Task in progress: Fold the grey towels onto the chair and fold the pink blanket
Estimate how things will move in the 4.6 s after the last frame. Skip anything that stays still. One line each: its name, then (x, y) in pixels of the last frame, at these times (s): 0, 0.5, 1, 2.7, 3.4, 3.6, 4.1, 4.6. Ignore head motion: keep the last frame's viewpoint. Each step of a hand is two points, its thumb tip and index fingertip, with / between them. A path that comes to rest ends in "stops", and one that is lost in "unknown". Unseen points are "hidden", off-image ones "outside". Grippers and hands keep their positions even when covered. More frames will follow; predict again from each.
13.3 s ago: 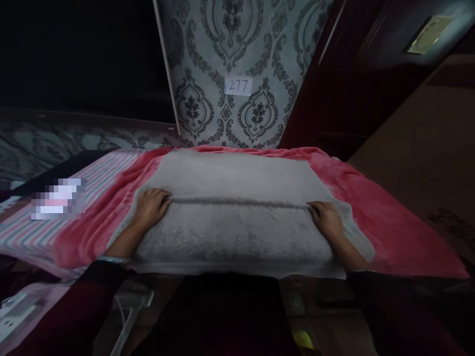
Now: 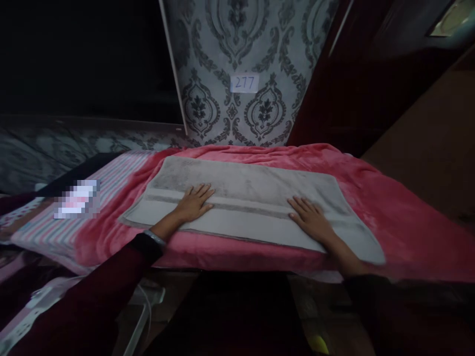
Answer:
left hand: (212, 204)/(214, 190) (184, 178)/(180, 169) (203, 169)/(202, 163) unknown
right hand: (292, 213)/(289, 201) (315, 199)/(318, 191) (306, 181)/(305, 175) unknown

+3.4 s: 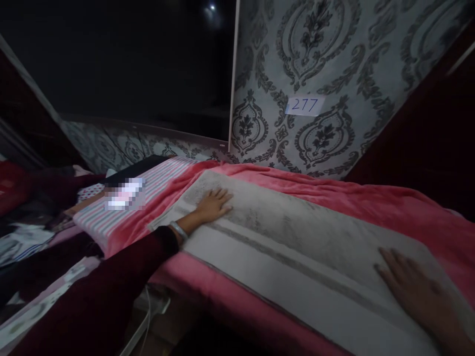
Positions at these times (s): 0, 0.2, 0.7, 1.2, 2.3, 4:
left hand: (230, 209)/(232, 196) (203, 198)/(206, 189) (225, 212)/(228, 199) stops

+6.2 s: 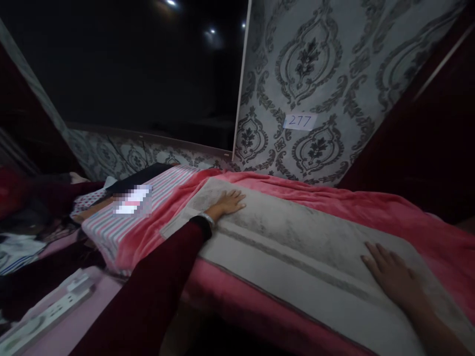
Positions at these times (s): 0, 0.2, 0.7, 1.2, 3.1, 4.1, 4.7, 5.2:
grey towel: (286, 249) (286, 249) (286, 249) (289, 252) (339, 264) (328, 259) stops
left hand: (245, 205)/(244, 196) (227, 191)/(227, 185) (215, 188)/(212, 182) (193, 203)/(192, 198) (307, 244)/(304, 239) (254, 216)/(253, 208) (255, 221)/(258, 212) (258, 222)/(260, 212)
right hand: (367, 258)/(363, 243) (366, 259)/(365, 241) (364, 256)/(363, 242) (368, 255)/(367, 243) (363, 249)/(361, 239) (323, 240)/(318, 231) (325, 231)/(321, 227) (323, 255)/(332, 239)

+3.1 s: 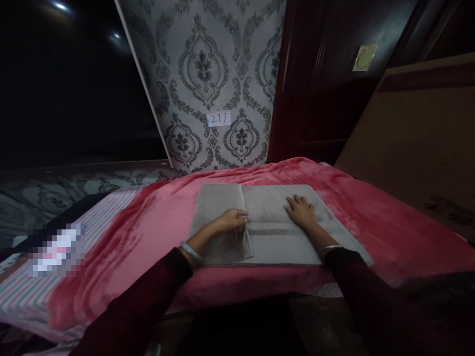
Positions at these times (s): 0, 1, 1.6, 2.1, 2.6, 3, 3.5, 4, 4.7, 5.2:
left hand: (244, 218)/(245, 216) (203, 214)/(203, 207) (205, 217)/(208, 208) (208, 218)/(210, 208) (210, 216)/(210, 207) (234, 237)/(233, 218) (232, 238)/(236, 223) (225, 199)/(223, 190) stops
right hand: (285, 205)/(284, 199) (260, 210)/(257, 205) (261, 203)/(259, 201) (261, 221)/(266, 207) (262, 226)/(262, 214) (241, 238)/(242, 221) (234, 224)/(229, 213) (234, 198)/(235, 189) (237, 198)/(241, 191) (233, 197)/(235, 189)

